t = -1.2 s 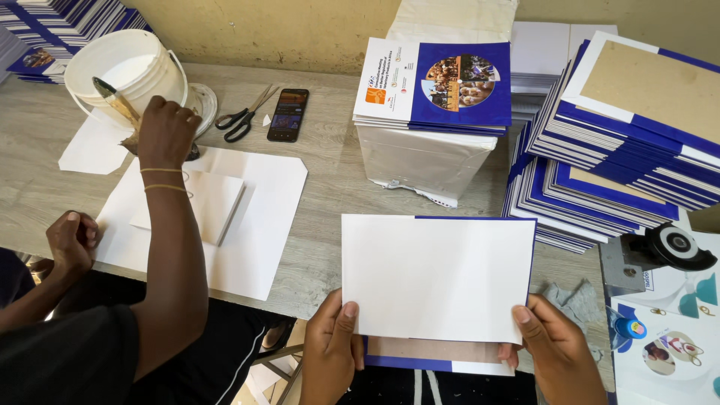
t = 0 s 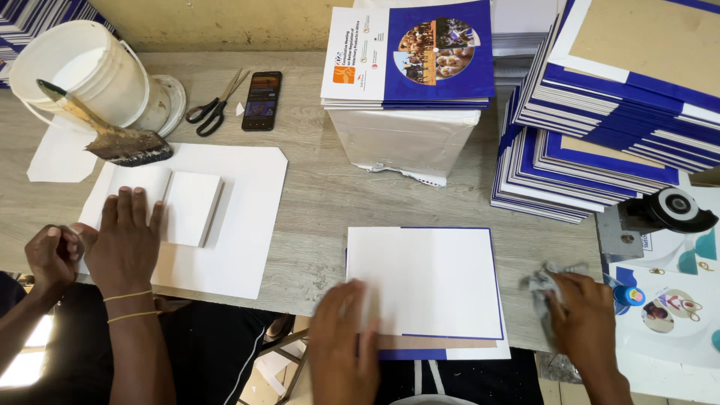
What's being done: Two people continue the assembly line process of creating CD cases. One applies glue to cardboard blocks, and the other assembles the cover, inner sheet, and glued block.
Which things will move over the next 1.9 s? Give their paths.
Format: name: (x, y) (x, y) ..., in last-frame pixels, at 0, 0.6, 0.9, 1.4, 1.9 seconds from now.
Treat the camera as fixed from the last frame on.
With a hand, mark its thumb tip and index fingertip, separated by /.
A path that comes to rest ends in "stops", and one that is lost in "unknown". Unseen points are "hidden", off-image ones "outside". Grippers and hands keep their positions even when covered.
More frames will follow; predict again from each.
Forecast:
grey wiping cloth: (551, 295) (366, 324) (330, 326) (398, 286) (465, 247)
left hand: (378, 327)/(365, 291) (308, 271)/(299, 240) (126, 192)/(155, 175) (124, 217)/(131, 199) (372, 284)/(356, 265)
right hand: (550, 307)/(553, 280) (384, 303)/(378, 287) (357, 312)/(357, 316) (357, 292)/(372, 298) (455, 236)/(473, 254)

